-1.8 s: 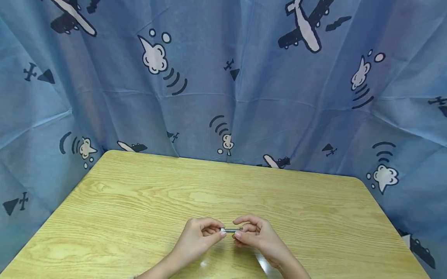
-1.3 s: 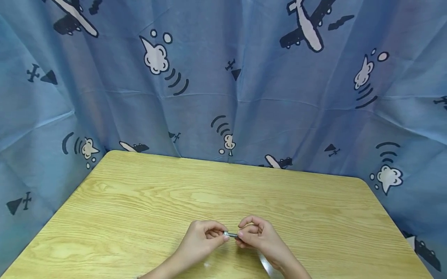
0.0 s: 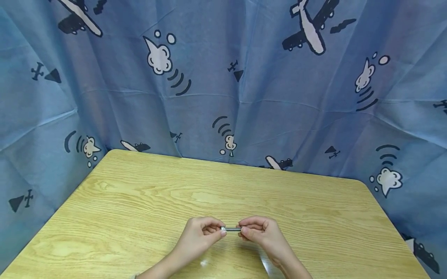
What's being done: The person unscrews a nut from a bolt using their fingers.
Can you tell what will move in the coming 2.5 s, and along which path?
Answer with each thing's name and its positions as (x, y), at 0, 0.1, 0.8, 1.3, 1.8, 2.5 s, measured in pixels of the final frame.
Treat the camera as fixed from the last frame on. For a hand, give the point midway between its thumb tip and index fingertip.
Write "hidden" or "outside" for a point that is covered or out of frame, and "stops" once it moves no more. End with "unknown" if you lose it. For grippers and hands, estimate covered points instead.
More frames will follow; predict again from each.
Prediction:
silver metal bolt: (231, 229) (231, 229) (228, 228) (225, 228) (222, 231) (218, 237)
silver hex nut: (243, 229) (244, 229) (247, 229) (251, 231) (248, 236) (246, 240)
left hand: (234, 231) (234, 231) (232, 229) (228, 229) (226, 231) (221, 238)
right hand: (247, 226) (247, 226) (250, 227) (254, 232) (252, 236) (250, 241)

